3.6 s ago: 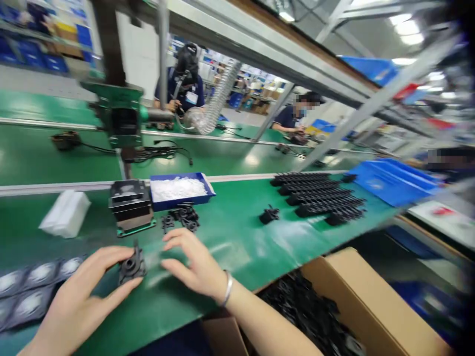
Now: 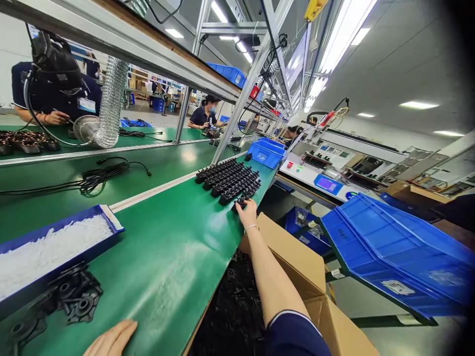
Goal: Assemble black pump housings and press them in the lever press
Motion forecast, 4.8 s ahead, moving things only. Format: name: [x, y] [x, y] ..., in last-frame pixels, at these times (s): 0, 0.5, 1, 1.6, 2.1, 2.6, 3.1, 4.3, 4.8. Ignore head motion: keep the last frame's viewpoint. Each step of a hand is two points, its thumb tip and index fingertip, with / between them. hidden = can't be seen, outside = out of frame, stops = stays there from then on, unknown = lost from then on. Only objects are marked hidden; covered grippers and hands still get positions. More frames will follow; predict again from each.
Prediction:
black pump cover with nozzle: hidden hidden hidden [86, 302] outside outside hidden hidden outside
right hand: [239, 200]/[243, 196] [243, 196]/[248, 195] [236, 201]/[242, 200] [92, 295]/[84, 296] outside outside unknown

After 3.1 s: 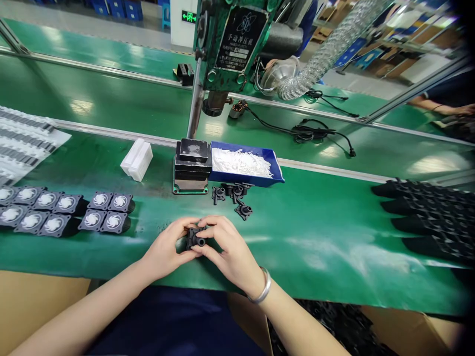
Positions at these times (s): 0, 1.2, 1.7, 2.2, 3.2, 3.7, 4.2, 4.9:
black pump housing with white impeller: [191, 242] [195, 133] [201, 126] [254, 205] outside outside outside hidden
black pump cover with nozzle: [197, 238] [195, 125] [202, 118] [256, 199] outside outside outside hidden
black pump cover with nozzle: [243, 211] [243, 211] [243, 211] [243, 211] [243, 211] [243, 211] [243, 211] [229, 227]
left hand: [198, 249]/[199, 223] [207, 140]/[197, 126] [207, 134]/[192, 125] [238, 206]/[243, 186] unknown

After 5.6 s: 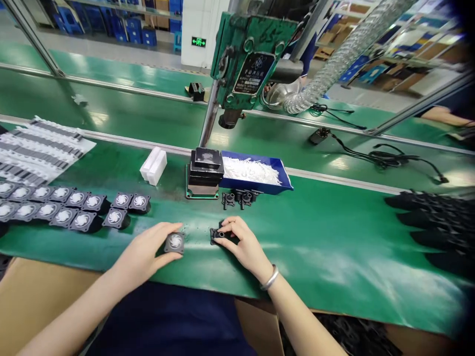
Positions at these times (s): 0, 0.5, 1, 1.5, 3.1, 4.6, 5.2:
black pump housing with white impeller: [174, 242] [198, 249] [198, 248] [208, 202] [238, 190] outside hidden
black pump cover with nozzle: [220, 235] [204, 247] [202, 246] [207, 197] [221, 182] outside hidden
left hand: [176, 250]/[180, 225] [204, 258]/[202, 230] [204, 259]/[205, 231] [208, 212]/[210, 192] [226, 191]/[216, 167] unknown
right hand: [217, 238]/[219, 234] [203, 255]/[204, 249] [198, 255]/[202, 247] [251, 185]/[251, 173] [231, 191]/[259, 139] outside [261, 201]/[248, 192]

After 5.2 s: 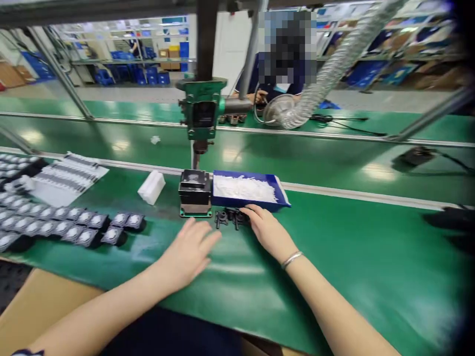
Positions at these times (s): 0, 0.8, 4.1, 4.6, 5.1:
black pump housing with white impeller: [134, 222] [198, 258] [366, 267] outside outside
black pump cover with nozzle: [246, 216] [232, 249] [369, 262] outside outside
left hand: [201, 255]/[216, 237] [203, 271]/[203, 241] [248, 274]/[261, 256] unknown
right hand: [252, 220]/[239, 211] [229, 253]/[233, 251] [357, 265]/[369, 263] outside outside

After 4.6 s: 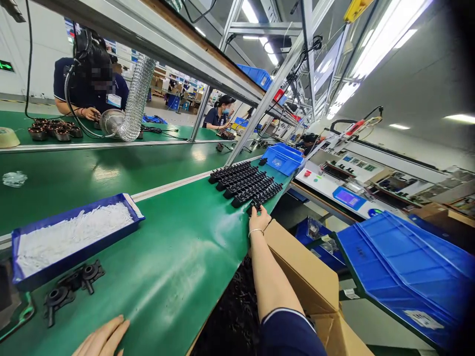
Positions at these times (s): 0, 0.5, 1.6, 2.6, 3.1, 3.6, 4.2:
black pump cover with nozzle: [91, 274] [91, 274] outside outside outside outside hidden
right hand: [255, 205]/[259, 204] [246, 208]/[251, 207] outside outside outside outside unknown

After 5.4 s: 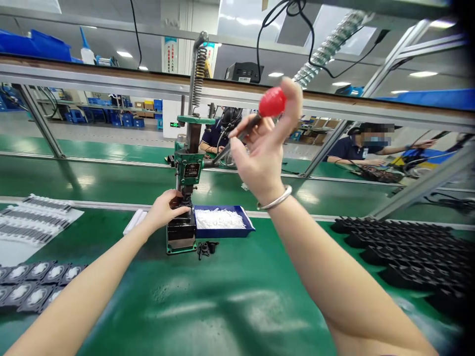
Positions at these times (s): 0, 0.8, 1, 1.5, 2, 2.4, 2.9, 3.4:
press lever with red knob: [246, 131] hidden hidden hidden [218, 135] [218, 135] [218, 135] hidden
black pump housing with white impeller: [183, 205] [332, 273] [418, 298] [459, 302] [413, 287] hidden hidden hidden
black pump cover with nozzle: [183, 200] [333, 268] [419, 294] [460, 297] [411, 282] hidden hidden hidden
black pump housing with white impeller: [107, 263] [107, 263] [107, 263] [107, 263] [107, 263] [138, 272] [182, 284] [191, 292]
black pump cover with nozzle: [212, 246] [212, 246] [212, 246] [212, 246] [212, 246] [217, 249] [211, 282] [208, 280]
left hand: [190, 207]/[183, 199] [252, 303]/[256, 283] [248, 307]/[255, 287] [248, 306]/[256, 291] [244, 311]/[256, 301] [125, 270]/[141, 249] [183, 293]/[185, 264] [197, 306]/[191, 273]
right hand: [231, 139]/[275, 80] [317, 277]/[325, 276] [407, 288]/[419, 290] [443, 297]/[465, 305] [250, 269]/[246, 258] [216, 248]/[216, 248] [211, 280]/[210, 275] [205, 282]/[209, 278]

